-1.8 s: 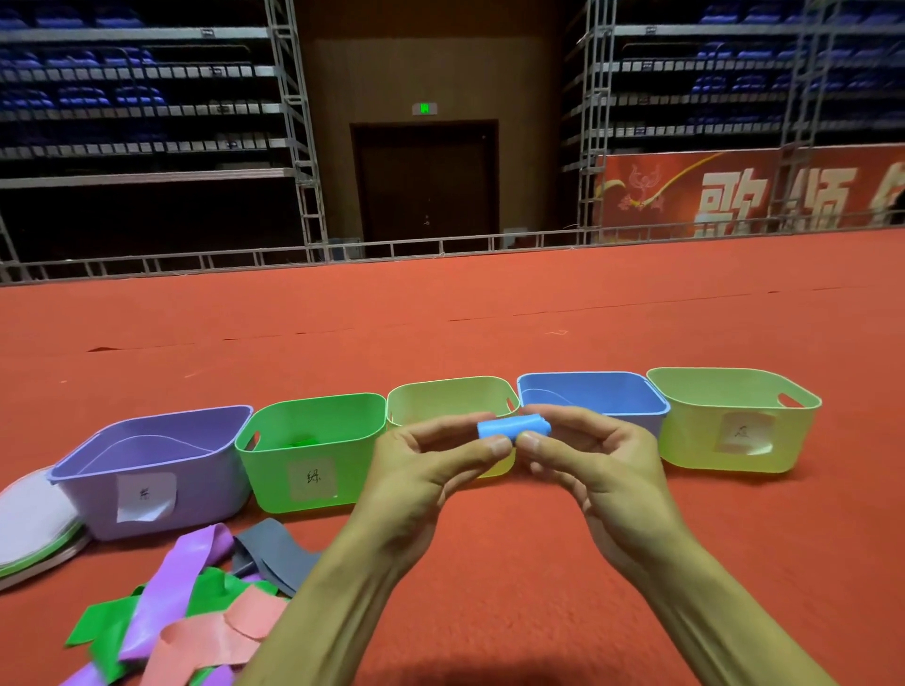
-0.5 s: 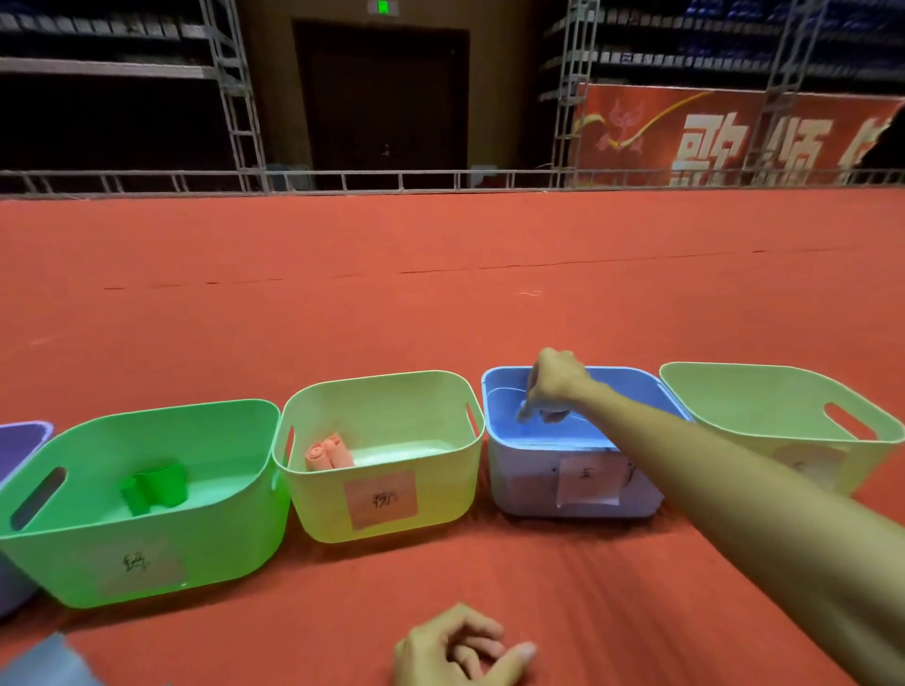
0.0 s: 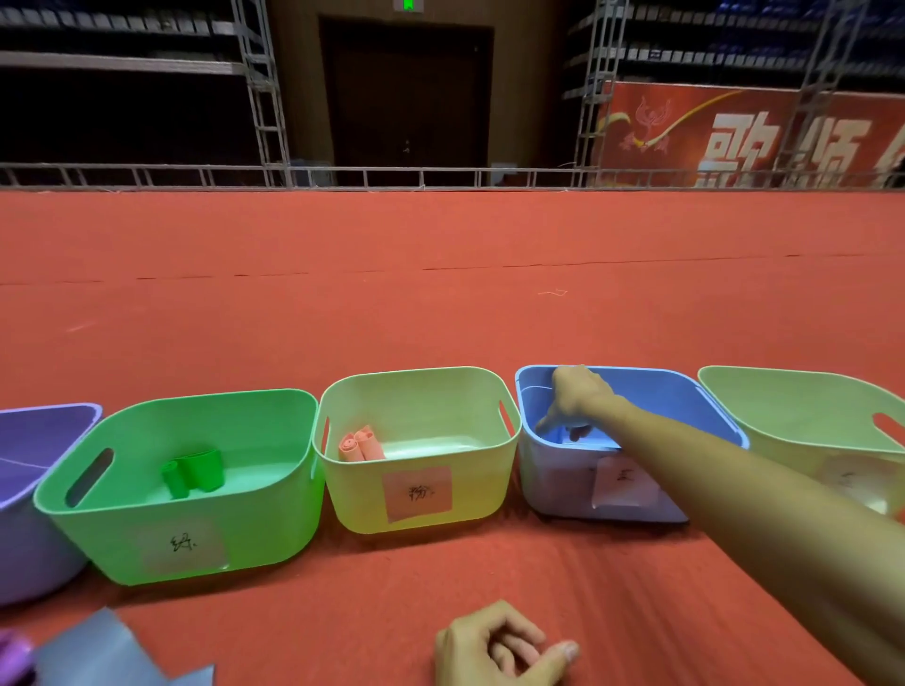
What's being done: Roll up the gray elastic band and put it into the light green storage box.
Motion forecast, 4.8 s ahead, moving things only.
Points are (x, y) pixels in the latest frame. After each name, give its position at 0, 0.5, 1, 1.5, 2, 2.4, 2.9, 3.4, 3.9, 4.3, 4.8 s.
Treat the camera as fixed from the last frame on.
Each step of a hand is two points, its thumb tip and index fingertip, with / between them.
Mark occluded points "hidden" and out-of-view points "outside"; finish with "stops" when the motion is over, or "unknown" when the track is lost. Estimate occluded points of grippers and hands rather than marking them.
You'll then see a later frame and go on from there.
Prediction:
rolled blue elastic band: (554, 431) (564, 480) hidden hidden hidden hidden hidden hidden hidden hidden hidden
gray elastic band: (194, 677) (194, 677) outside outside outside (384, 591) (389, 512) (465, 685) (395, 679) outside (415, 680)
left hand: (588, 657)/(548, 651) outside outside outside unknown
right hand: (540, 436)/(564, 414) (505, 494)/(510, 553) outside outside outside outside outside unknown

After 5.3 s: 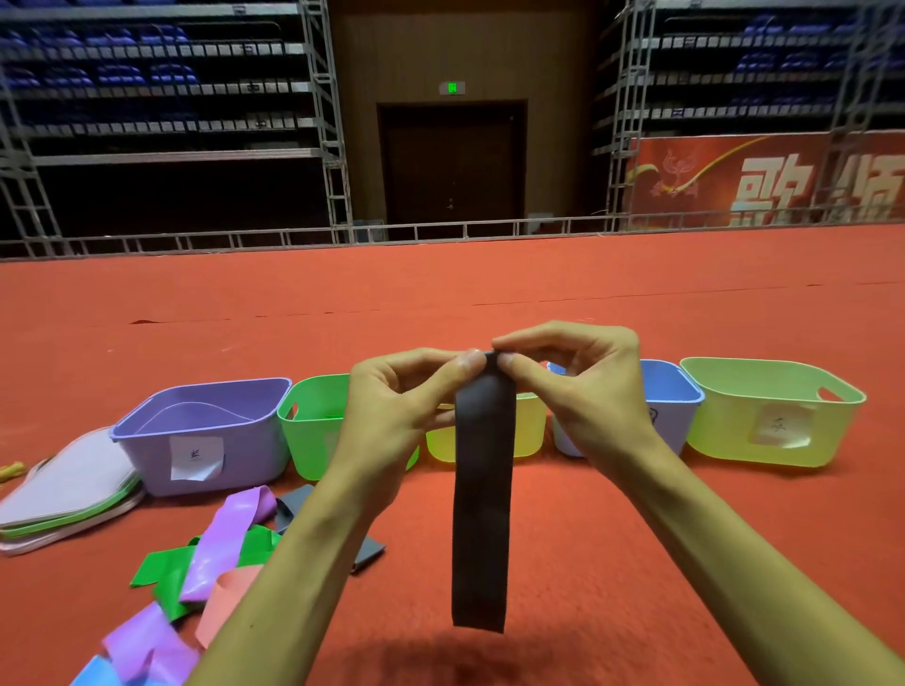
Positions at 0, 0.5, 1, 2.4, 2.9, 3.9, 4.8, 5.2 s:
gray elastic band: (484, 492) (478, 476) (478, 507) (494, 486) (488, 490) (506, 464) (506, 460) (485, 487)
left hand: (477, 363)/(483, 366) (469, 360)/(476, 375) (472, 377)/(480, 363) (491, 390)/(489, 365) (476, 386)/(477, 360) (486, 396)/(486, 368) (502, 409)/(494, 360) (503, 397)/(496, 373)
right hand: (504, 360)/(499, 346) (495, 366)/(484, 358) (492, 366)/(492, 359) (503, 385)/(504, 373) (494, 371)/(495, 374) (514, 378)/(502, 375) (504, 383)/(504, 373) (507, 403)/(507, 372)

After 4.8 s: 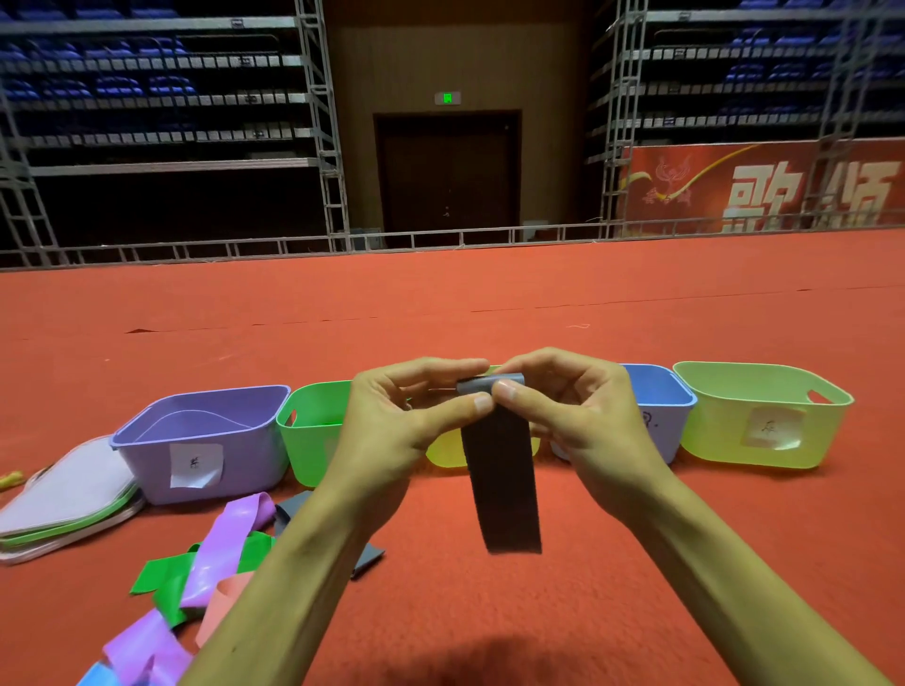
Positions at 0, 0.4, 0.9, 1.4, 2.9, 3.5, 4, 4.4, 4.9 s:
gray elastic band: (501, 461) (480, 487) (510, 481) (492, 459) (499, 458) (495, 441) (503, 438) (489, 446) (500, 441)
left hand: (496, 411)/(488, 365) (497, 400)/(490, 377) (495, 404)/(492, 366) (509, 397)/(499, 359) (504, 405)/(486, 362) (486, 376)/(491, 374) (492, 397)/(481, 369) (483, 397)/(480, 380) (505, 409)/(479, 376)
right hand: (497, 386)/(498, 377) (501, 406)/(501, 376) (518, 384)/(510, 376) (515, 378)/(513, 363) (516, 378)/(502, 360) (514, 383)/(506, 361) (521, 377)/(506, 377) (506, 399)/(503, 372) (512, 390)/(501, 388)

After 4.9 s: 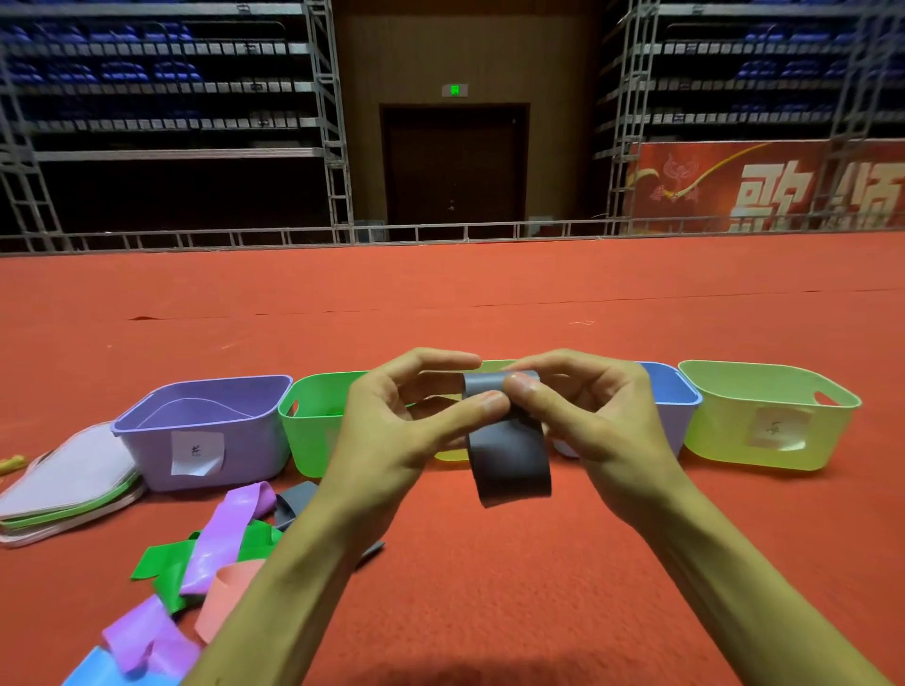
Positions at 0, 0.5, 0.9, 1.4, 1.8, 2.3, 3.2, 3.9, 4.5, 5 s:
gray elastic band: (506, 436) (496, 433) (498, 430) (490, 435) (494, 436) (501, 435) (523, 454) (636, 454) (738, 448) (739, 358)
left hand: (512, 403)/(485, 369) (492, 398)/(488, 370) (494, 392)/(488, 377) (495, 417)/(482, 389) (488, 397)/(491, 410) (494, 431)/(490, 403) (539, 472)/(529, 435) (642, 474)/(629, 439) unknown
right hand: (519, 384)/(508, 382) (501, 395)/(503, 368) (517, 390)/(508, 377) (506, 409)/(501, 403) (513, 416)/(512, 405) (500, 406)/(502, 428) (548, 456)/(538, 457) (652, 461)/(617, 453) (749, 444)/(752, 441) (740, 354)/(746, 361)

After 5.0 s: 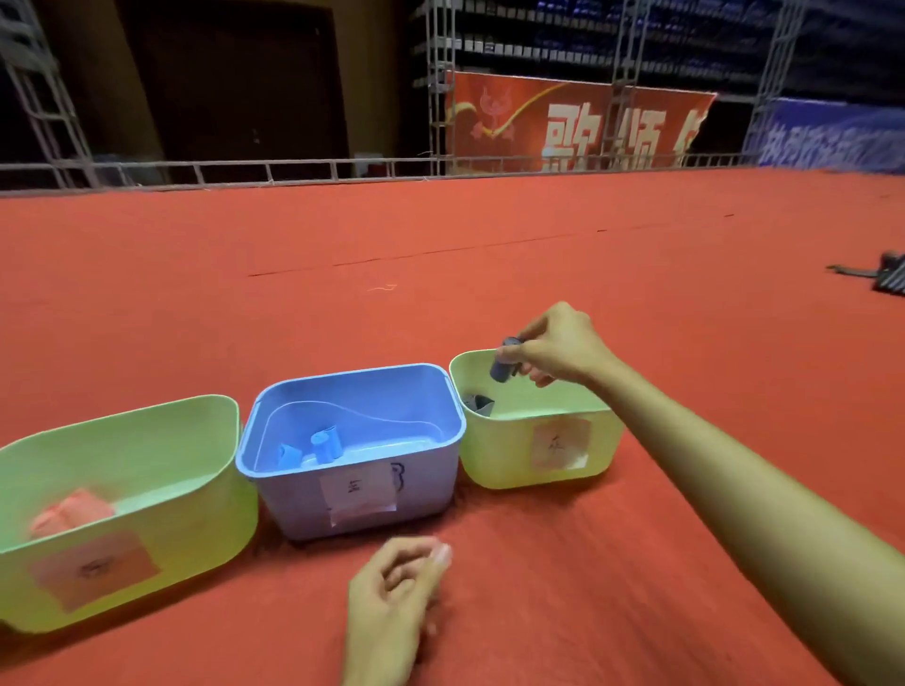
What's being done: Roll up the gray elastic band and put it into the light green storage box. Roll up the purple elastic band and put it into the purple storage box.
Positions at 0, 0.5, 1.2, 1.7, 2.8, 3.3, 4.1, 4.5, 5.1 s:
gray elastic band: (505, 359) (509, 408) (469, 428) hidden hidden hidden hidden hidden hidden
left hand: (468, 556)/(448, 547) (424, 586)/(413, 614) outside unknown
right hand: (504, 357)/(512, 366) (498, 421)/(513, 407) (443, 305)/(450, 342) outside unknown

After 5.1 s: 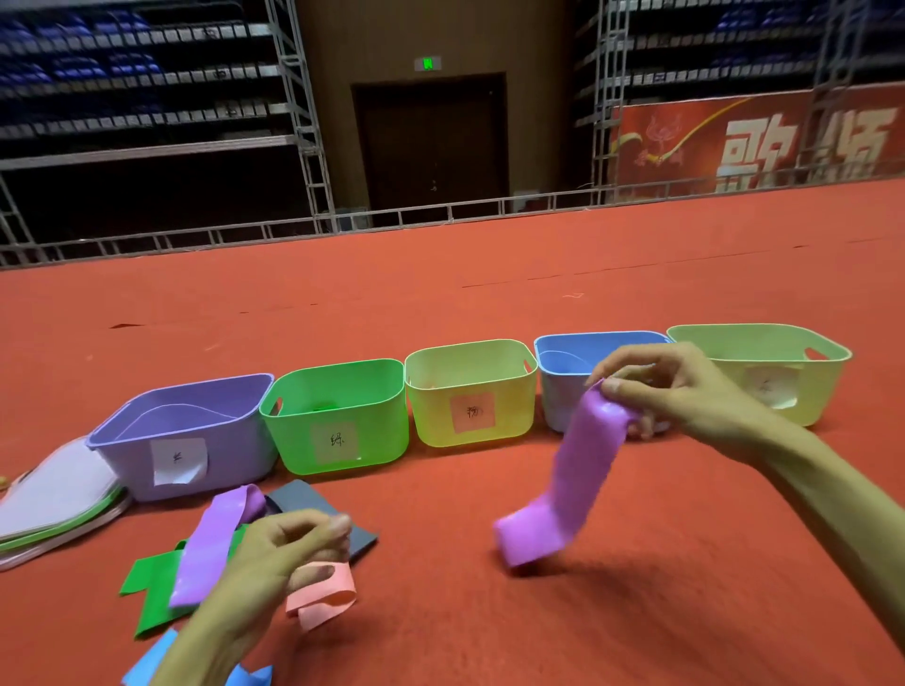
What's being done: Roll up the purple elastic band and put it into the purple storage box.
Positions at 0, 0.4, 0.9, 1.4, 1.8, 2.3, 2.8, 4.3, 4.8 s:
purple elastic band: (577, 478) (560, 479) (487, 434) (453, 481) (444, 439) (456, 460) (446, 469) (474, 461) (455, 460)
left hand: (351, 533)/(350, 538) (541, 378)/(535, 354) (464, 334)/(473, 336) (447, 326)/(456, 328) (442, 322)/(442, 325) (435, 317)/(438, 316) (439, 334)/(439, 311) (446, 325)/(464, 329) (459, 336)/(451, 309)
right hand: (605, 385)/(596, 391) (526, 358)/(535, 356) (480, 321)/(480, 326) (465, 323)/(460, 321) (459, 310)/(450, 307) (455, 308)/(449, 305) (464, 315)/(442, 308) (461, 335)/(465, 312) (477, 306)/(473, 321)

